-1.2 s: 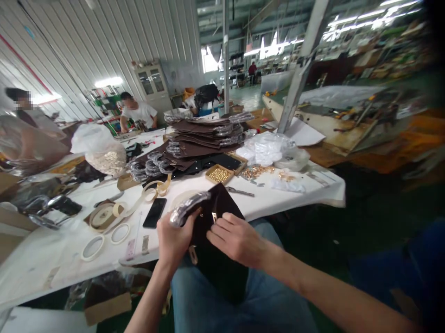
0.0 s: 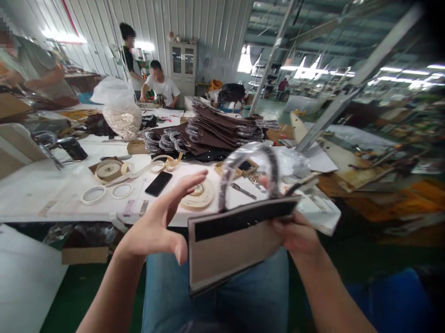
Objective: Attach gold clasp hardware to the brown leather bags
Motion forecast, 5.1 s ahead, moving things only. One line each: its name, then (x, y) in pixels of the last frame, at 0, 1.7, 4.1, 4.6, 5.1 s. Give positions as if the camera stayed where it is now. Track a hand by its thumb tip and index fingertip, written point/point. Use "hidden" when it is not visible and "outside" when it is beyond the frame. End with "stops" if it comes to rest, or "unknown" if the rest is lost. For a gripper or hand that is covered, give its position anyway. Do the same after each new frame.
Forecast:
brown leather bag panel with beige lining and wrapped handles: (236, 242) (202, 213) hidden hidden (205, 214)
small silver clasp backing plate: hidden hidden hidden (309, 173) (270, 167)
left hand: (201, 249)/(204, 182) (193, 186)/(190, 185) unknown
right hand: (266, 217)/(261, 190) (220, 185)/(227, 179) (306, 175)/(307, 174) (310, 173)/(310, 173) (270, 166)/(268, 165)

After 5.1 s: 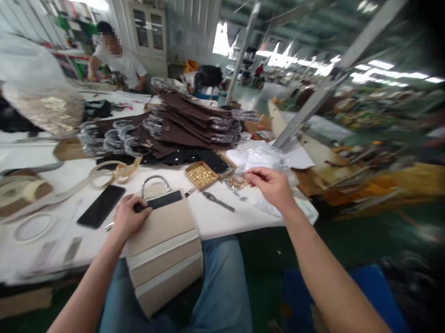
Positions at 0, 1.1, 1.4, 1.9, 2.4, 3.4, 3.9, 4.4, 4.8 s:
brown leather bag panel with beige lining and wrapped handles: (164, 248) (156, 251) (156, 252) (156, 252) (156, 252) (158, 245) (154, 241) stops
flat dark metal hand tool: (218, 201) (218, 201) (218, 201) (218, 201) (218, 201) (189, 191) (161, 191) (165, 192) (165, 191)
small silver clasp backing plate: (245, 177) (145, 207) (145, 206) (145, 207) (147, 205) (155, 206) stops
left hand: (146, 210)/(142, 209) (144, 211)/(142, 208) (144, 211)/(141, 208) (144, 210)/(141, 208) (147, 208)/(140, 209) (146, 208)/(146, 199) stops
right hand: (245, 176)/(243, 173) (151, 203)/(148, 206) (155, 204)/(148, 208) (159, 208)/(149, 210) (155, 209)/(149, 213) (174, 171)/(177, 184) (131, 179)/(145, 197) (135, 179)/(148, 194) (141, 179)/(153, 195)

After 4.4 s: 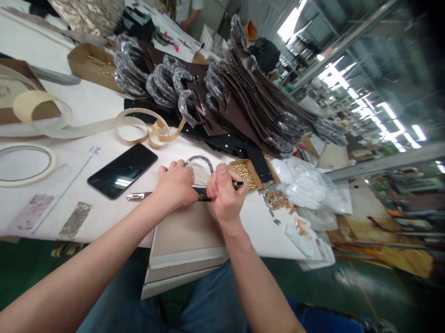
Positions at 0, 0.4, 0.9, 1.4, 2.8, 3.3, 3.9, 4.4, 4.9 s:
flat dark metal hand tool: (226, 190) (233, 195) (207, 179) (234, 197) (205, 179) (211, 189) (231, 204) (192, 181) (211, 207)
right hand: (218, 165)/(217, 190) (232, 170)/(227, 197) (204, 131)/(214, 158) (247, 163)/(235, 190) (192, 134)/(205, 152) (209, 147)/(217, 176) (242, 162)/(235, 189) (188, 131)/(200, 156) (219, 182)/(213, 207)

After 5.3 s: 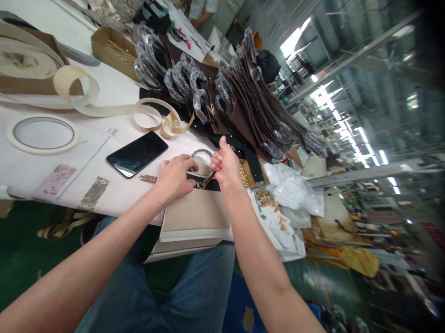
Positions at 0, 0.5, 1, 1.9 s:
brown leather bag panel with beige lining and wrapped handles: (193, 216) (190, 218) (183, 221) (211, 227)
flat dark metal hand tool: (215, 171) (203, 172) (221, 187) (271, 220)
small silver clasp backing plate: (198, 184) (198, 187) (197, 188) (217, 187)
left hand: (192, 180)/(197, 171) (191, 180)/(196, 171) (191, 182)/(196, 173) (207, 184)/(210, 171)
right hand: (222, 129)/(225, 154) (197, 129)/(207, 147) (213, 159)/(211, 182) (235, 212)/(231, 218)

